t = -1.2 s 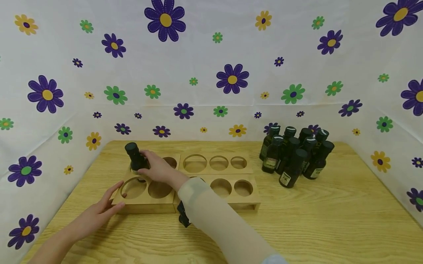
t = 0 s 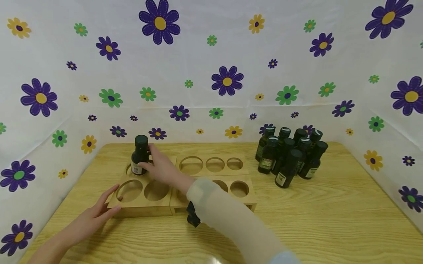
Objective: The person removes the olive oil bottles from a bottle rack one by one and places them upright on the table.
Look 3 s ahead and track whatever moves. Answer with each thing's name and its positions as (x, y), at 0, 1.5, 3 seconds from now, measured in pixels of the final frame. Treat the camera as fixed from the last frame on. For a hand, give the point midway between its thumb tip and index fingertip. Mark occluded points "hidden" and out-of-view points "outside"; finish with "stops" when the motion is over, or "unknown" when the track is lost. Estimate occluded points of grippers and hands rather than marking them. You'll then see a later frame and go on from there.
dark green olive oil bottle: (140, 156) (275, 167) (306, 171)
right hand: (144, 154) (274, 167) (304, 168)

